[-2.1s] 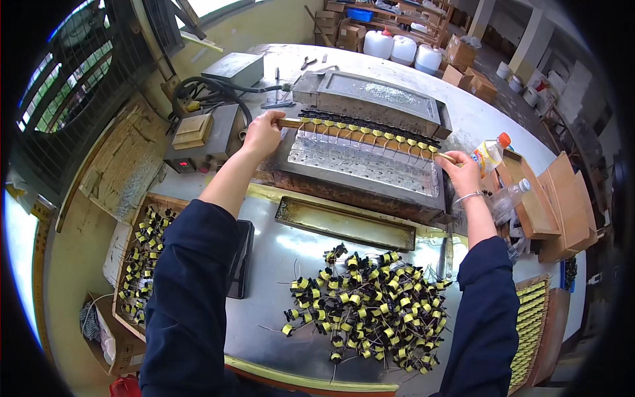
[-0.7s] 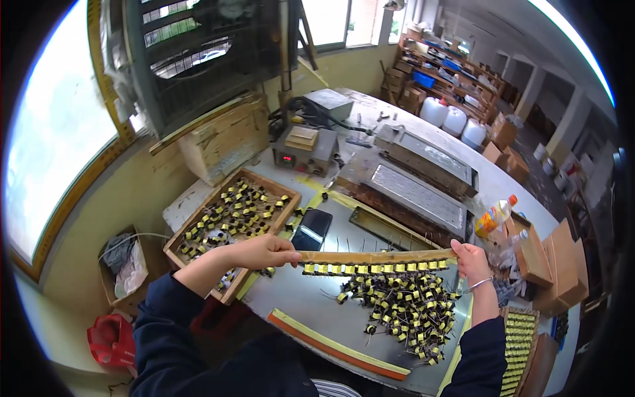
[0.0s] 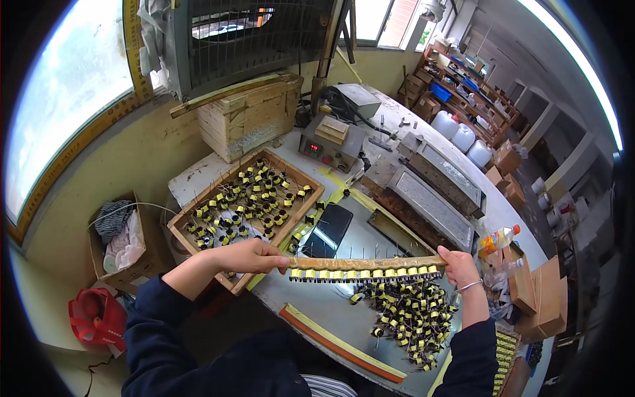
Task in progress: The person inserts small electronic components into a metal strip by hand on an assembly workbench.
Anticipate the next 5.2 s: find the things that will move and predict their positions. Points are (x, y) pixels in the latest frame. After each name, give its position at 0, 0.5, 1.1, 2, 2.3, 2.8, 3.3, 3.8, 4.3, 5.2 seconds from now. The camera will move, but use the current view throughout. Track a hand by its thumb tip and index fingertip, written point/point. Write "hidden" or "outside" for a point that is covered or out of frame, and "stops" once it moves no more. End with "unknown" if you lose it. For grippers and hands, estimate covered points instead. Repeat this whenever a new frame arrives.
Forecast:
long wooden strip: (365, 263) (366, 262) (297, 220) (237, 196) (239, 197) (232, 195) (232, 195) (260, 218) (261, 247) (258, 249)
row of yellow and black components: (365, 275) (367, 273) (294, 236) (247, 213) (249, 216) (240, 217) (242, 223) hidden hidden hidden
yellow and black component: hidden hidden hidden hidden hidden hidden hidden (392, 337) (386, 340) (375, 347)
left hand: (289, 262)/(282, 275) (295, 262)/(290, 265) (228, 257)/(225, 273) (196, 249)/(186, 248) (199, 250)/(200, 260) (184, 248)/(179, 244) (204, 243)/(192, 264) (240, 285)/(233, 303) (235, 298)/(227, 295) (383, 351)/(384, 344)
right hand: (439, 247)/(444, 264) (443, 248)/(445, 261) (427, 260)/(420, 263) (439, 298)/(434, 300) (435, 309)/(429, 311) (436, 320)/(430, 322) (430, 326)/(425, 327) (407, 328)/(406, 324) (362, 305)/(366, 306) (392, 350)/(397, 352)

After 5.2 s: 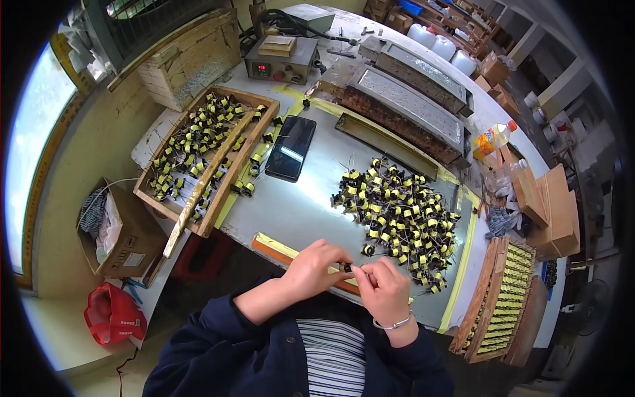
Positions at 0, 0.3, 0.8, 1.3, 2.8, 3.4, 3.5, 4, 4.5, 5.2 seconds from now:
yellow and black component: (344, 267) (329, 261) (322, 272) stops
yellow and black component: hidden hidden (351, 215) (325, 243) (307, 267) stops
yellow and black component: hidden hidden hidden hidden (306, 244) (292, 247) (296, 256) (299, 263) stops
yellow and black component: hidden hidden hidden hidden hidden hidden hidden (343, 232) (309, 239) (277, 242)
left hand: (348, 272)/(346, 260) (331, 270)/(330, 256) (313, 261)/(318, 243) (329, 251)/(332, 235) (308, 255)/(317, 237) (295, 257)/(302, 241) (291, 264)/(302, 248) (295, 250)/(302, 234) (312, 248)/(315, 231) (282, 249)/(286, 235)
right hand: (357, 269)/(364, 272) (339, 264)/(345, 260) (357, 210)/(356, 203) (336, 248)/(336, 244) (314, 254)/(314, 247) (322, 248)/(328, 241) (347, 229)/(355, 223) (351, 221)/(353, 221) (320, 243)/(315, 233) (343, 242)/(342, 232)

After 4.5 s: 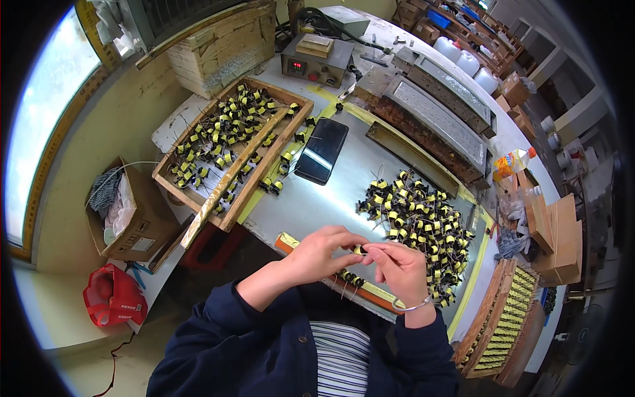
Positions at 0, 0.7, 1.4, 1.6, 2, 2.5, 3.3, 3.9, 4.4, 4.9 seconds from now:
yellow and black component: (360, 250) (320, 246) hidden hidden hidden (326, 261) stops
yellow and black component: hidden hidden (357, 245) (345, 234) (345, 240) (347, 240) (316, 256) stops
yellow and black component: hidden hidden hidden hidden hidden hidden (356, 204) (340, 232) (336, 236) (318, 256)
left hand: (358, 258)/(362, 242) (322, 256)/(328, 243) (358, 257)/(365, 237) (358, 242)/(358, 224) (352, 251)/(357, 235) (346, 254)/(353, 240) (308, 247)/(315, 235) (338, 237)/(340, 229) (335, 245)/(337, 229) (307, 261)/(322, 247)
right hand: (370, 255)/(365, 245) (386, 255)/(387, 245) (374, 255)/(370, 248) (368, 242)/(370, 236) (365, 246)/(363, 244) (350, 251)/(367, 242) (359, 219)/(368, 220) (345, 247)/(350, 242) (344, 246)/(349, 239) (371, 216)/(372, 212)

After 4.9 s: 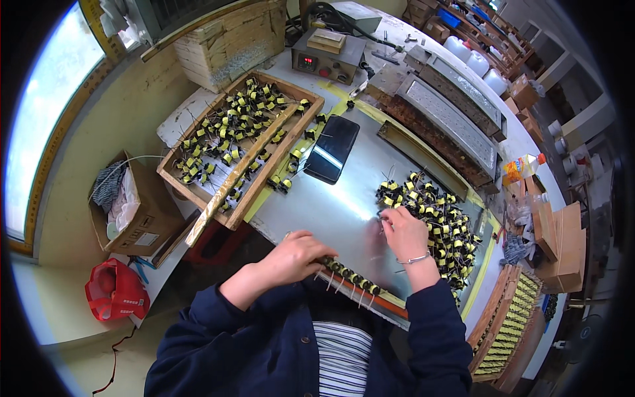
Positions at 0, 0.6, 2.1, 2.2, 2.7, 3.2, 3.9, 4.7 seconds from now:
yellow and black component: (328, 262) (340, 269) stops
yellow and black component: (382, 214) (359, 247) (331, 261) stops
yellow and black component: hidden hidden (366, 218) (354, 224) (352, 240) (358, 242) (311, 251) (321, 257)
yellow and black component: hidden hidden (372, 213) (372, 213) (372, 213) (372, 213) (367, 206) (358, 245)
left hand: (317, 267)/(334, 253) (355, 253)/(362, 236) (321, 251)/(335, 229) (338, 246)/(349, 224) (356, 255)/(365, 238) (353, 249)/(362, 237) (307, 252)/(313, 238) (357, 254)/(365, 235)
right hand: (385, 222)/(386, 218) (370, 257)/(375, 248) (382, 237)/(385, 235) (372, 246)/(374, 244) (368, 253)/(373, 244) (371, 247)/(377, 252) (372, 219)/(376, 207) (374, 255)/(380, 244)

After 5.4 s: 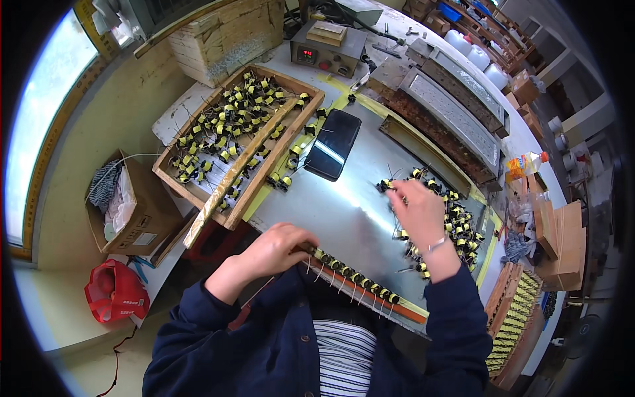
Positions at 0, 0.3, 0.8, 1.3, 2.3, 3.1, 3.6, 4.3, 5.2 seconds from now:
yellow and black component: (316, 252) (348, 276) stops
yellow and black component: hidden (387, 186) (352, 234) (310, 234) hidden (340, 270) stops
yellow and black component: hidden hidden (383, 193) (383, 193) (361, 265) (325, 226) (333, 266) hidden (331, 265)
yellow and black component: hidden hidden hidden hidden hidden hidden (416, 242) (371, 258) (354, 247)
left hand: (308, 254)/(316, 239) (310, 260)/(324, 246) (361, 255)/(369, 232) (309, 244)/(322, 228) (361, 275)/(368, 259) (329, 244)/(336, 225) (336, 280)/(351, 267) (386, 279)/(389, 258) (358, 268)/(364, 250)
right hand: (388, 195)/(393, 187) (393, 182)/(395, 181) (376, 246)/(381, 248) (368, 224)/(376, 217) (377, 279)/(376, 267) (374, 265)/(381, 249) (428, 259)/(426, 257) (402, 274)/(403, 266) (390, 293)/(400, 281)

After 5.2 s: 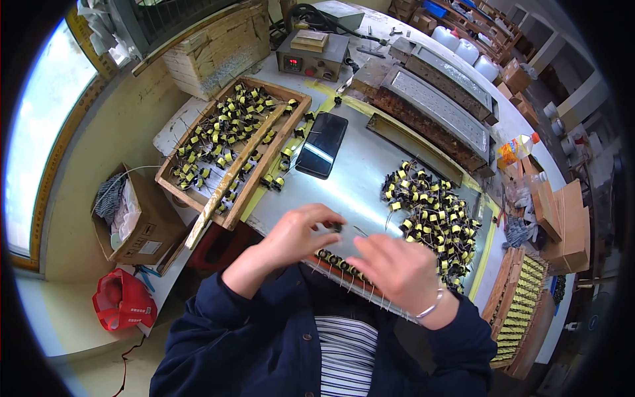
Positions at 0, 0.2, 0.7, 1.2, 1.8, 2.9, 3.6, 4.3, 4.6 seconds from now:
long wooden strip: (233, 172) (233, 172) (233, 172) (223, 149) (402, 253) (380, 284) (396, 296) (402, 298) (408, 301)
yellow and black component: (334, 227) (316, 249) (328, 255) (328, 255) (328, 255) hidden hidden hidden hidden
left hand: (335, 242)/(339, 225) (312, 251)/(322, 238) (221, 222)/(214, 209) (189, 223)/(202, 228) (364, 228)/(342, 248) (340, 250)/(326, 250) (383, 298)/(375, 278) (396, 300)/(394, 285) (404, 295)/(401, 284)
right hand: (361, 259)/(367, 243) (431, 234)/(436, 218) (481, 256)/(484, 249) (469, 262)/(472, 257) (502, 262)/(505, 261) (451, 297)/(447, 312) (421, 312)/(438, 308) (420, 300)/(436, 302) (426, 295)/(436, 298)

